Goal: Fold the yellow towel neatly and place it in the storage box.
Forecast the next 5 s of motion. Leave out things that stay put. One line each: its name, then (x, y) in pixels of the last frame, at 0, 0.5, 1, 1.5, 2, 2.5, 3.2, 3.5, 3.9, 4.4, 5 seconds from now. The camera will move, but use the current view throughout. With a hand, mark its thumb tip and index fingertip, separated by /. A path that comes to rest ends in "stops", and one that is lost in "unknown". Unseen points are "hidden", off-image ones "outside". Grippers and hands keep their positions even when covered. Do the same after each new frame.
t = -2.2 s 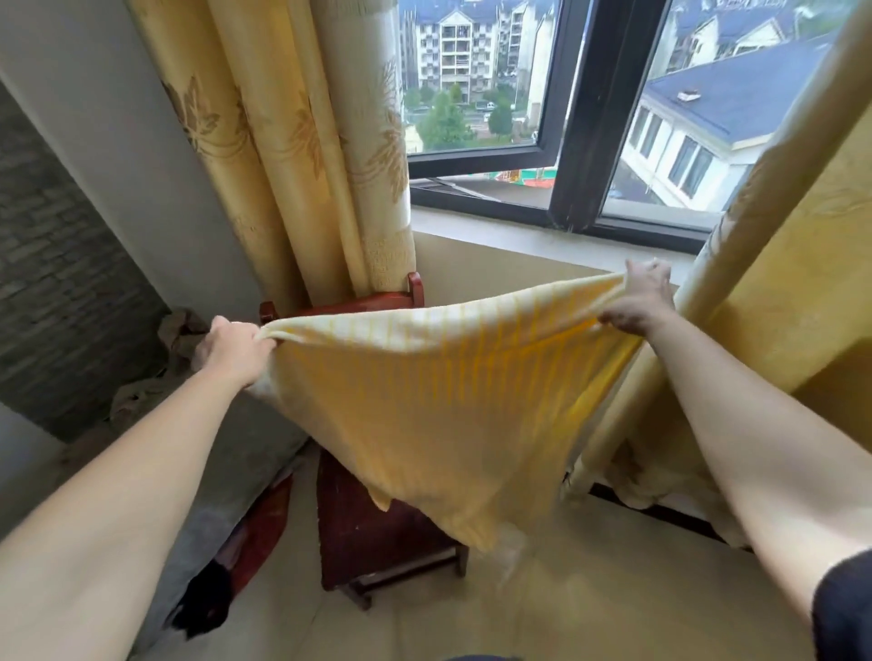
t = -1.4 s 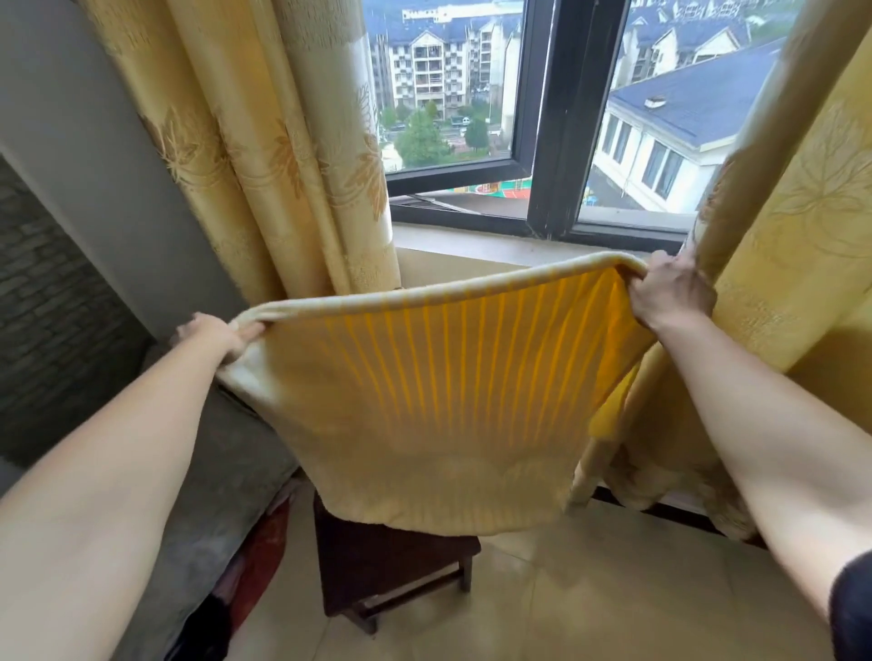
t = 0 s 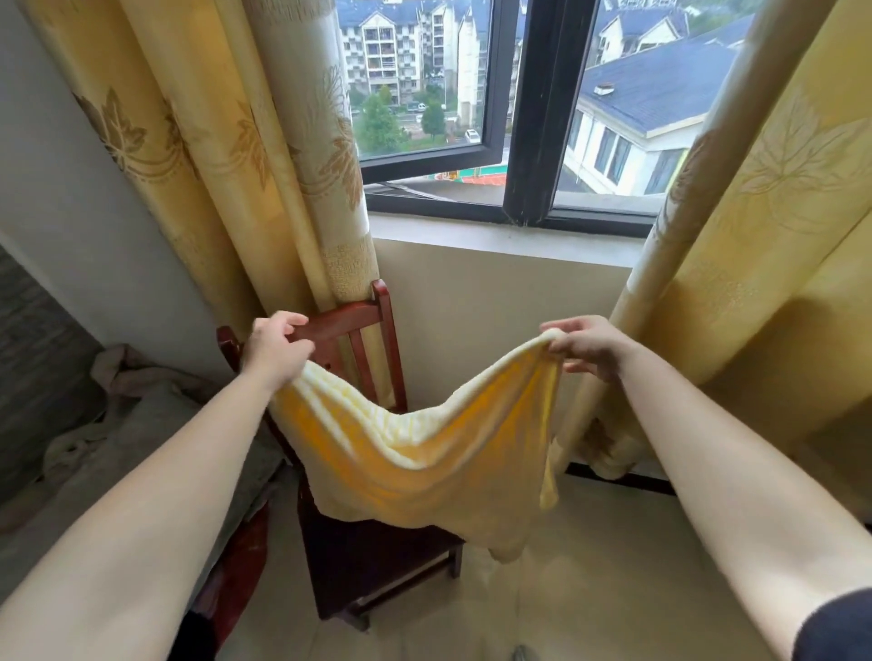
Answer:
yellow striped towel: (429, 463) (452, 415) (460, 420) (448, 414) (430, 399) (458, 409) (453, 386) (450, 370) (417, 379) (410, 409) (425, 401)
left hand: (306, 346)/(307, 324) (441, 380)/(432, 376) (437, 369)/(445, 383) (391, 317)/(386, 320) (372, 327)/(357, 329) (237, 373)/(234, 352) (369, 189)/(347, 164) (363, 198)/(335, 177) (392, 205)/(369, 184) (335, 293)/(340, 286) (188, 358)/(197, 356)
right hand: (554, 355)/(539, 334) (499, 289)/(487, 268) (499, 277)/(486, 269) (511, 354)/(506, 317) (518, 302)/(503, 296) (656, 310)/(666, 296) (614, 203)/(581, 192) (554, 227)/(518, 225) (420, 308)/(431, 301) (443, 287)/(455, 295) (639, 313)/(636, 313)

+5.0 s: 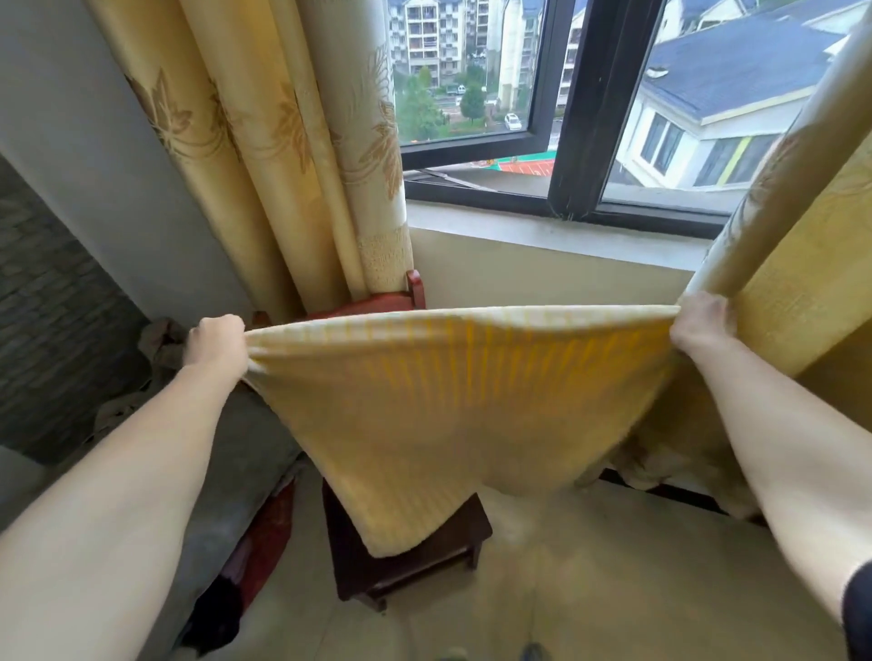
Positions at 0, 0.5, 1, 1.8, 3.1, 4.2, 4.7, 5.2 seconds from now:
yellow striped towel: (456, 402) (460, 417) (467, 395) (426, 444) (394, 478) (409, 484) stops
left hand: (224, 344)/(233, 342) (296, 362)/(287, 372) (265, 352)/(252, 365) (346, 372)/(363, 378) (390, 533)/(387, 532) (355, 513)/(365, 521) (385, 504)/(369, 517) (383, 507)/(372, 513)
right hand: (694, 323)/(690, 322) (605, 307)/(609, 307) (640, 288)/(652, 297) (522, 308)/(509, 316) (424, 503)/(427, 501) (380, 528)/(407, 518) (405, 545)/(413, 528) (392, 527)/(399, 532)

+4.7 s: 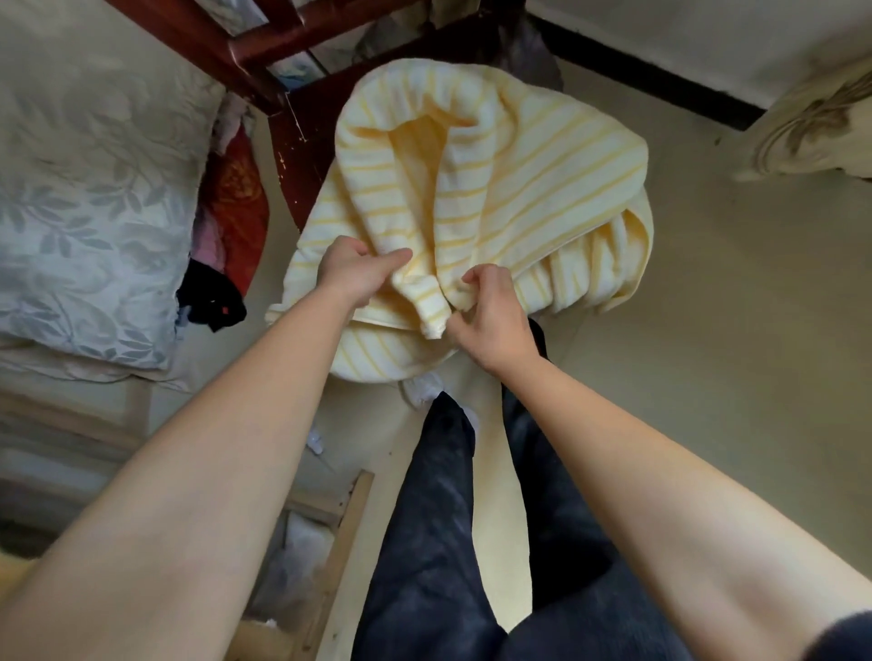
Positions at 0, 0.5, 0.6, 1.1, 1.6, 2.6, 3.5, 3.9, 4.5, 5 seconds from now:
yellow striped towel: (470, 204) (468, 197) (468, 195) (489, 200) (489, 217) hidden hidden hidden hidden hidden
left hand: (412, 244)/(383, 257) (408, 240)/(387, 255) (406, 240)/(389, 255) (423, 133)/(383, 49) (310, 67)/(326, 70) unknown
right hand: (455, 314)/(468, 283) (432, 299)/(444, 298) (415, 316)/(443, 302) (474, 312)/(481, 301) (656, 196)/(670, 184) unknown

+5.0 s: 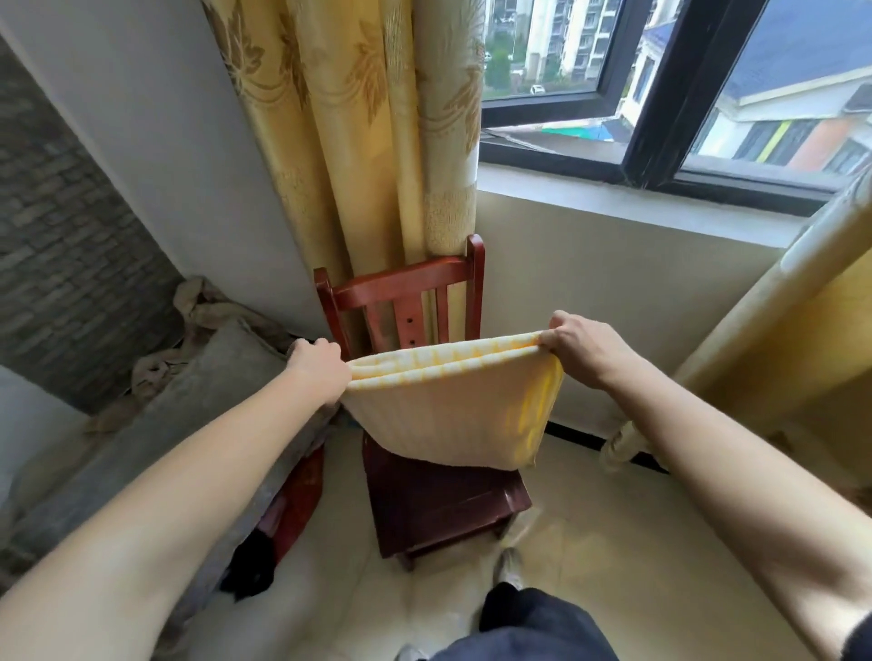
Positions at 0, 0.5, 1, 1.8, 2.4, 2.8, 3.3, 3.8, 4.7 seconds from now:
yellow striped towel: (456, 402) (453, 360) (417, 354) (420, 321) (414, 322) (416, 309) (423, 313) (425, 454) (433, 479)
left hand: (332, 391)/(336, 375) (334, 306)/(333, 307) (310, 280)/(296, 274) (288, 236)/(300, 230) (325, 272)/(327, 257) (291, 231)/(300, 220) (299, 232)/(302, 225) (354, 480)/(352, 482) (377, 510)/(371, 503)
right hand: (554, 342)/(541, 349) (566, 252)/(568, 253) (531, 263)/(528, 257) (521, 183)/(509, 177) (519, 255)/(512, 243) (522, 184)/(519, 177) (540, 190)/(531, 179) (550, 443)/(542, 425) (515, 471)/(518, 475)

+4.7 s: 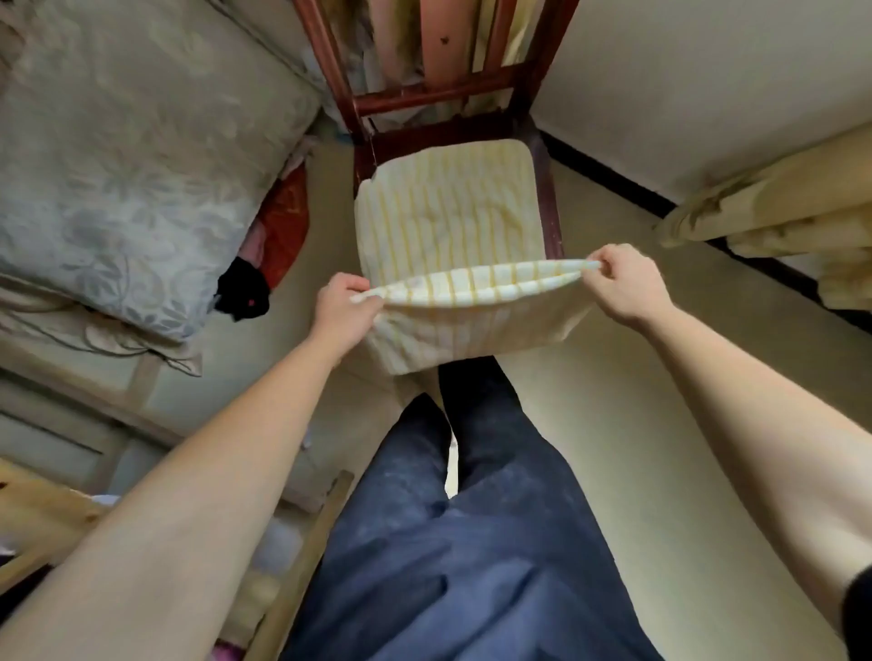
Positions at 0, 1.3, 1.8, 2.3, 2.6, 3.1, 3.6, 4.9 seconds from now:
yellow striped towel: (461, 266) (442, 217) (438, 232) (434, 234) (458, 227) (456, 224) (460, 228) (467, 193)
left hand: (377, 300)/(369, 287) (406, 296)/(389, 308) (390, 282)/(393, 271) (362, 297)/(374, 304) (405, 275)/(401, 286) (423, 185)/(404, 157) (424, 189)/(396, 163) (408, 171)/(413, 169)
right hand: (585, 271)/(584, 272) (476, 278)/(497, 245) (458, 276)/(478, 249) (460, 300)/(482, 256) (488, 291)/(508, 253) (462, 200)/(482, 158) (476, 207)/(503, 176) (545, 173)/(543, 188)

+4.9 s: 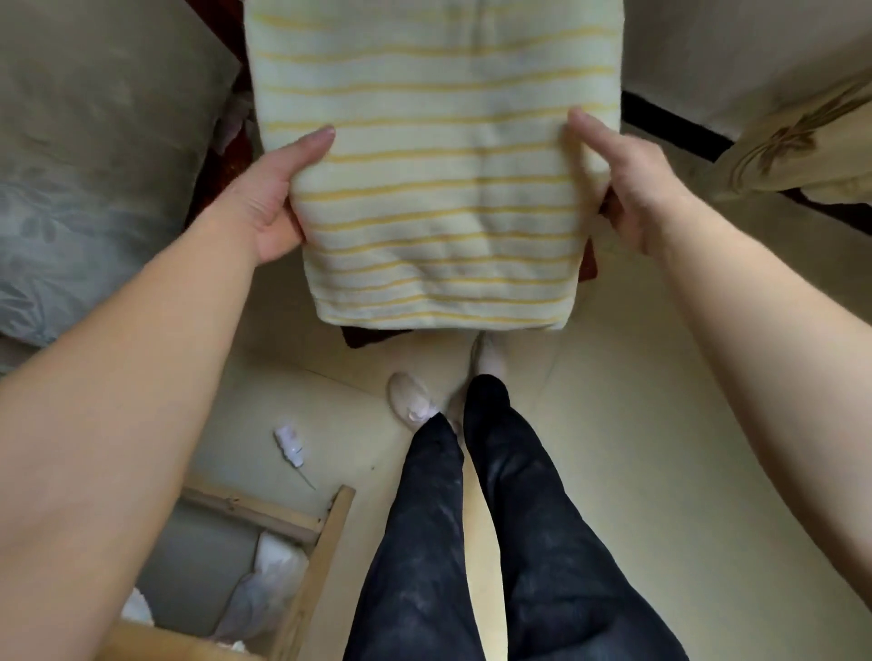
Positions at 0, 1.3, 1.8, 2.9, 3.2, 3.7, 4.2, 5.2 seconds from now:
yellow striped towel: (439, 164) (449, 251) (456, 231) (428, 198) (424, 205) (414, 201) (468, 193) (444, 197)
left hand: (334, 137)/(348, 130) (380, 309)/(358, 287) (363, 242)/(354, 233) (421, 384)/(401, 318) (400, 352)/(386, 293) (421, 322)/(364, 273) (306, 217)/(280, 172) (368, 132)/(317, 68)
right hand: (563, 117)/(558, 141) (522, 282)/(544, 208) (546, 236)/(549, 194) (529, 305)/(579, 267) (571, 291)/(545, 254) (501, 207)/(515, 167) (589, 48)/(571, 51) (544, 65)/(537, 37)

